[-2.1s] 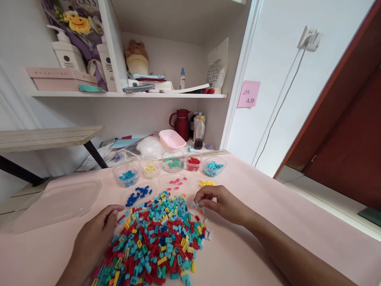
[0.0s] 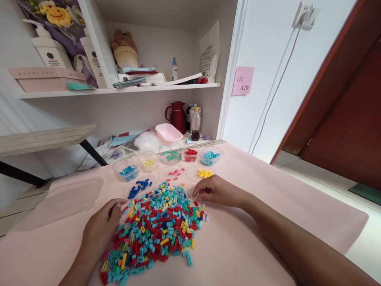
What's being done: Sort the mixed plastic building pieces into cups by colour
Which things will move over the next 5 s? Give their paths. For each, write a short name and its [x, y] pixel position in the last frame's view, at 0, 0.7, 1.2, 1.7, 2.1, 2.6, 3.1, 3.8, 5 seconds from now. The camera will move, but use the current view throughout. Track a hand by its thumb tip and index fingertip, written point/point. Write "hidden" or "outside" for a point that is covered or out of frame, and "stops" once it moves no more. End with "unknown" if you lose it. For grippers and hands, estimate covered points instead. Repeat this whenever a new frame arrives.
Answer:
teal blue brick: hidden [193, 212] [192, 209] [188, 183] [165, 184] hidden hidden hidden hidden
left hand: [120, 205]/[126, 204] [120, 204]/[126, 204] [119, 206]/[126, 204] [115, 207]/[124, 203] [114, 208]/[125, 205] [111, 208]/[122, 204] [114, 205]/[122, 201] [115, 204]/[121, 201] [118, 204]/[124, 201]
right hand: [200, 199]/[194, 200] [197, 215]/[195, 212] [195, 214]/[194, 214] [190, 187]/[187, 184] [166, 187]/[167, 184] [132, 162]/[129, 160] [207, 196]/[199, 191] [194, 206]/[186, 197] [199, 203]/[193, 201]

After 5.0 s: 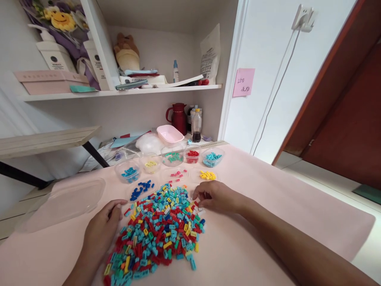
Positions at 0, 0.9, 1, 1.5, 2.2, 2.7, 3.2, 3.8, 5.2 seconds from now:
right hand: [202, 205]/[195, 202] [203, 205]/[197, 205] [203, 203]/[198, 203] [204, 202]/[199, 204] [198, 143]/[194, 140] [198, 188]/[195, 190] [199, 202]/[191, 209] [209, 202]/[202, 204] [196, 153]/[195, 153]

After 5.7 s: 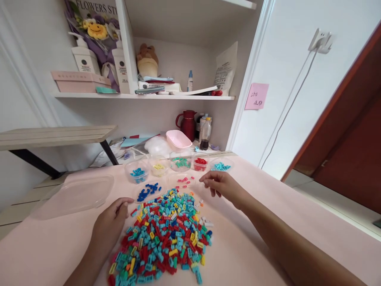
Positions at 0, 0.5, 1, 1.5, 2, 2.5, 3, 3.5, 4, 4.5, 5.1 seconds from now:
small green brick: hidden hidden hidden hidden hidden hidden hidden hidden [205, 206] [202, 197] hidden
right hand: [206, 180]/[202, 181] [200, 200]/[188, 194] [209, 200]/[200, 203] [216, 207]/[202, 204] [213, 208]/[207, 208] [213, 210]/[210, 207] [210, 207]/[205, 206] [211, 208]/[202, 208] [210, 210]/[207, 207] [205, 202]/[204, 201] [191, 154]/[189, 152]

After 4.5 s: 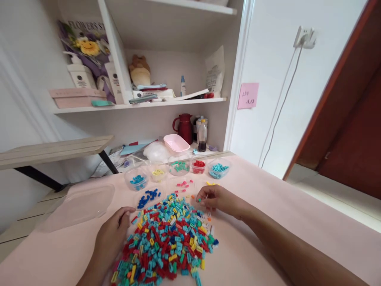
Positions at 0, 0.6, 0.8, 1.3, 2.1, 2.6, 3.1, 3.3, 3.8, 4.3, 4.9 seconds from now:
right hand: [202, 205]/[201, 204] [186, 158]/[185, 156] [197, 171]/[195, 173] [205, 210]/[199, 204] [206, 211]/[203, 211] [203, 214]/[197, 209] [203, 214]/[201, 210] [203, 210]/[203, 206] [230, 160]/[228, 156] [210, 197]/[205, 197] [204, 213]/[199, 212]

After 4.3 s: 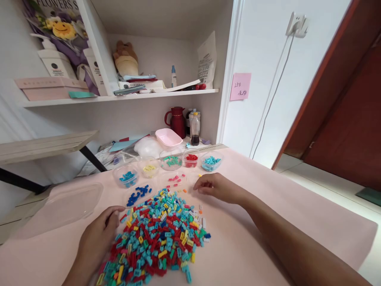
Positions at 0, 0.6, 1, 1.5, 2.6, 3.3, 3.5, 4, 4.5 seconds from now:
right hand: [200, 191]/[196, 191] [195, 207]/[189, 207] [195, 206]/[191, 210] [195, 210]/[192, 210] [228, 153]/[224, 151] [193, 201]/[187, 201] [194, 207]/[188, 202] [194, 204]/[187, 202] [191, 221]/[186, 214]

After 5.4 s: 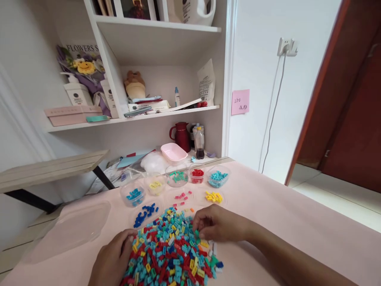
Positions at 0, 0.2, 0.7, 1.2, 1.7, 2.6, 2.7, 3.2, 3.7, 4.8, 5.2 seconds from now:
green brick: [197, 234] [198, 233] [179, 161] hidden hidden hidden hidden hidden hidden hidden hidden
yellow brick: hidden hidden hidden hidden hidden [204, 244] [204, 244] [204, 244] [202, 246] [205, 227] [216, 193]
left hand: [132, 236]/[138, 234] [131, 236]/[138, 235] [125, 236]/[134, 235] [126, 235]/[134, 233] [129, 232]/[132, 227] [130, 233]/[134, 230] [130, 233]/[134, 230] [131, 234]/[135, 231] [132, 235]/[137, 233] stops
right hand: [203, 239]/[197, 234] [204, 238]/[198, 235] [181, 166]/[179, 162] [201, 202]/[201, 211] [215, 224]/[208, 220] [215, 246]/[201, 227] [214, 238]/[201, 225] [213, 246]/[205, 246] [210, 244]/[207, 250] [213, 227]/[209, 228] [220, 194]/[219, 195]

